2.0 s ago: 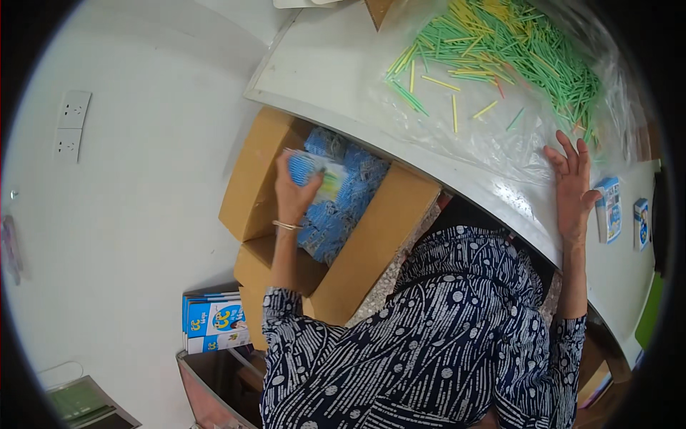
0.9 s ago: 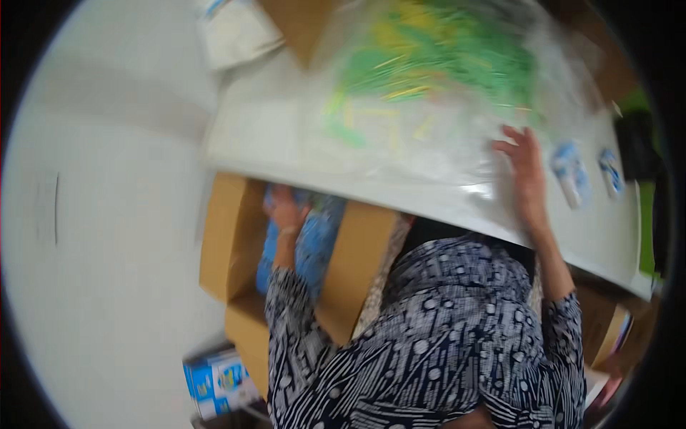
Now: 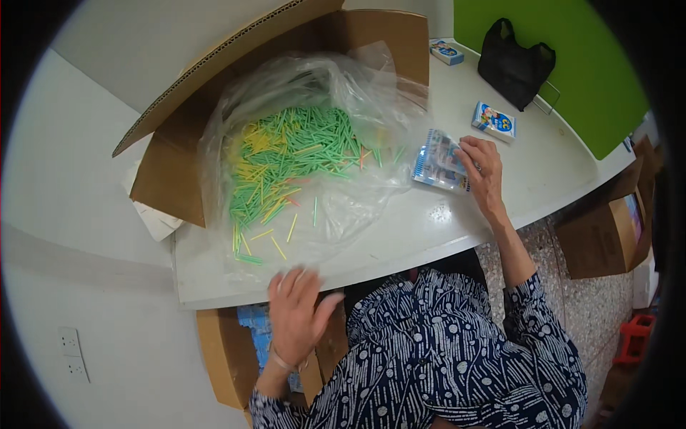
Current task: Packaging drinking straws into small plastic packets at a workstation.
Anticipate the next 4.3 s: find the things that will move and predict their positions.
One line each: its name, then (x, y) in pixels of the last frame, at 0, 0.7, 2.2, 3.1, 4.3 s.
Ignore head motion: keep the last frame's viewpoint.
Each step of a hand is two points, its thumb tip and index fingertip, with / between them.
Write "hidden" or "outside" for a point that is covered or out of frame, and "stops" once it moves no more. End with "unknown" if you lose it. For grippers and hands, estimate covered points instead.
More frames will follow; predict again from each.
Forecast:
blue and clear plastic packet: (446, 157) (385, 204) (344, 154) (387, 103) (353, 58)
left hand: (338, 296)/(321, 277) (378, 206)/(376, 198) (262, 141)/(257, 125) (276, 125)/(273, 114) (331, 63)/(330, 63)
right hand: (461, 157)/(462, 147) (393, 211)/(394, 202) (354, 143)/(367, 150) (399, 92)/(412, 107) (357, 57)/(347, 60)

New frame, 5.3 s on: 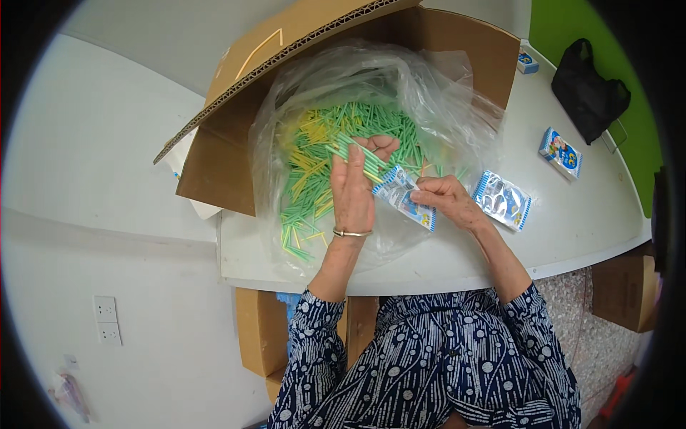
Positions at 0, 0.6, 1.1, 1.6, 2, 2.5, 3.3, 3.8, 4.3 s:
blue and clear plastic packet: (406, 197) (409, 202) (421, 215) (426, 243) (435, 242) (449, 240) stops
blue and clear plastic packet: (503, 201) (503, 201) (503, 201) (503, 201) (503, 201) (490, 195) (496, 195) (510, 208) (420, 212)
bunch of mostly green straws: (359, 158) (393, 185) (420, 218) (430, 252) (442, 246) (453, 241) stops
left hand: (355, 143)/(370, 141) (390, 176)/(394, 162) (428, 201)/(423, 177) (415, 239)/(409, 209) (345, 235)/(334, 211) (294, 219)/(276, 199) (294, 197)/(287, 186) (291, 198)/(290, 191) (321, 183)/(327, 181)
right hand: (413, 195)/(417, 207) (418, 198)/(417, 203) (423, 218)/(432, 226) (404, 252)/(405, 252) (417, 256)/(424, 250) (460, 214)/(470, 193) (477, 194)/(484, 174) (491, 193)/(500, 201) (416, 198)/(424, 201)

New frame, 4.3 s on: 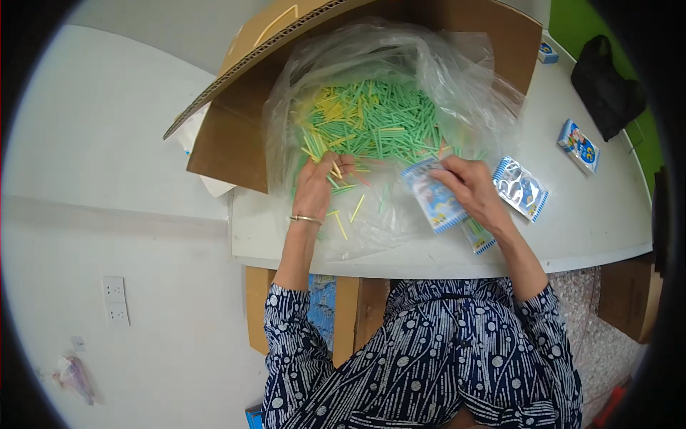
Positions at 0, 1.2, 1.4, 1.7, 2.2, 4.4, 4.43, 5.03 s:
blue and clear plastic packet: (434, 195) (406, 175) (403, 176) (406, 175) (404, 181) (426, 191) (431, 195) (471, 228)
bunch of yellow and green straws: (320, 153) (358, 162) (333, 150) (352, 150) (343, 152) (430, 198) (435, 201) (471, 228)
left hand: (334, 155)/(341, 154) (368, 160)/(374, 158) (342, 142)/(354, 138) (349, 143)/(361, 140) (338, 141)/(348, 138) (444, 181)/(439, 154) (448, 183)/(443, 155) (487, 202)/(485, 170)
right hand: (439, 174)/(447, 178) (409, 165)/(420, 173) (405, 166)/(414, 173) (396, 162)/(404, 168) (394, 167)/(408, 180) (444, 199)/(441, 203) (448, 201)/(445, 205) (531, 179)/(537, 168)

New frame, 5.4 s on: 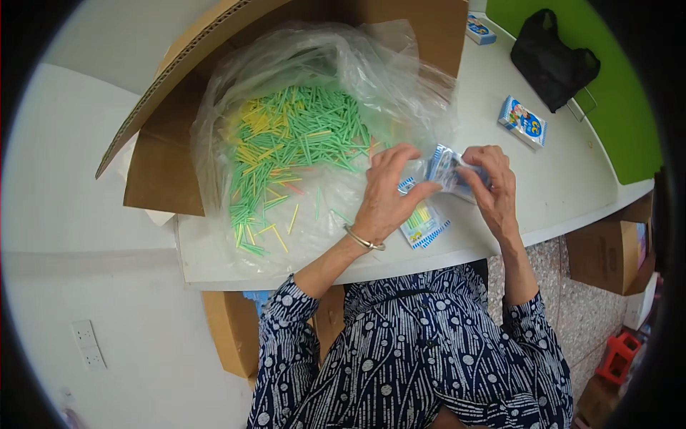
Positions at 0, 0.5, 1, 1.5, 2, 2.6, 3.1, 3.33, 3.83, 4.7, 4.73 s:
blue and clear plastic packet: (456, 174) (372, 209) (351, 210) (351, 209) (373, 200) (374, 193) (377, 190) (373, 186) (372, 186) (400, 205) (403, 205)
bunch of green and yellow straws: hidden hidden hidden hidden (250, 149) (314, 143) (328, 150) (336, 163) (380, 194) (404, 213) (407, 213)
left hand: (429, 187)/(417, 156) (323, 214)/(322, 207) (228, 181)/(226, 163) (215, 160)/(218, 144) (255, 156)/(254, 155) (322, 129)/(350, 143) (347, 143)/(372, 149) (349, 155)/(361, 145) (380, 179)/(374, 149) (414, 190)/(409, 164) (418, 188)/(412, 163)
right hand: (465, 171)/(470, 156) (347, 216)/(356, 210) (331, 214)/(342, 217) (337, 211)/(345, 217) (386, 202)/(385, 212) (388, 185)/(385, 195) (390, 183)/(382, 189) (391, 182)/(384, 186) (396, 195)/(384, 191) (422, 200)/(413, 208) (425, 198)/(417, 207)

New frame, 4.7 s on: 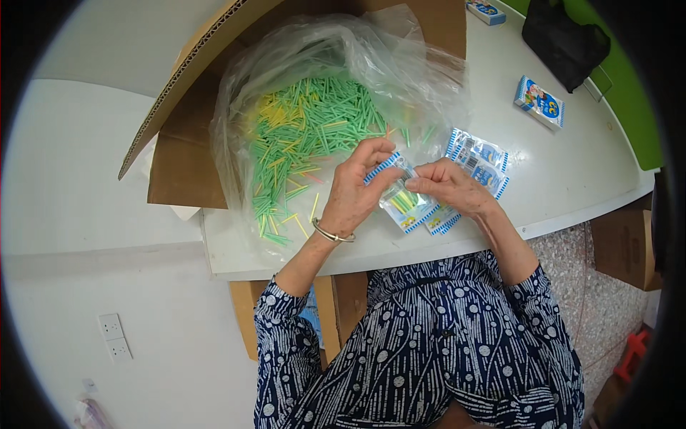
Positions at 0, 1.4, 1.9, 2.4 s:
blue and clear plastic packet: (401, 192) (405, 229) stops
blue and clear plastic packet: (485, 177) (436, 172) (403, 196) (368, 218)
bunch of green and yellow straws: (404, 199) (400, 226) (400, 226) hidden
left hand: (399, 174)/(392, 148) (374, 167)/(366, 150) (298, 222)/(296, 217) (227, 239)/(215, 221)
right hand: (409, 183)/(404, 193) (394, 157)/(392, 145) (321, 227)/(331, 220) (302, 241)/(314, 238)

